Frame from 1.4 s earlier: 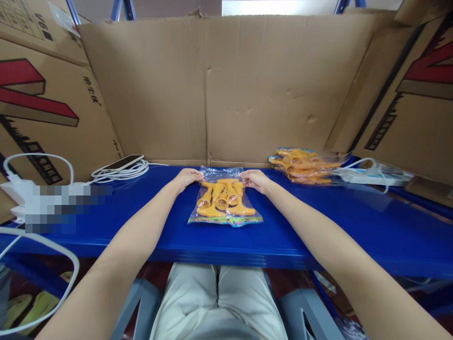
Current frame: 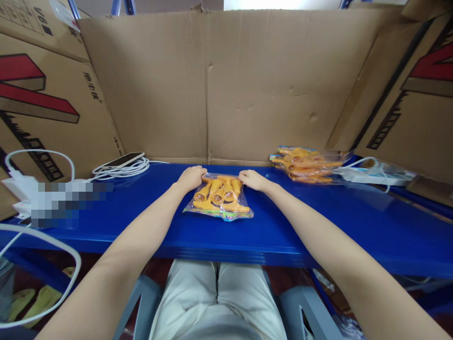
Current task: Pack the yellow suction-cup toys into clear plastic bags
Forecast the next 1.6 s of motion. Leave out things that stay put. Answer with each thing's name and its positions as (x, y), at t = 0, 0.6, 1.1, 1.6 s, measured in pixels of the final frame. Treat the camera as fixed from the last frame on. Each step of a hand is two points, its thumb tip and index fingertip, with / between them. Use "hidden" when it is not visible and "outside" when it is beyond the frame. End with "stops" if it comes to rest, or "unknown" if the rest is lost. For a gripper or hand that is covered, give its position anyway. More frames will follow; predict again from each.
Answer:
left hand: (199, 177)/(203, 180) (204, 172)/(210, 175) (206, 169)/(211, 172) (202, 167)/(208, 172)
right hand: (238, 176)/(242, 183) (234, 184)/(236, 184) (231, 180)/(232, 184) (236, 169)/(231, 167)

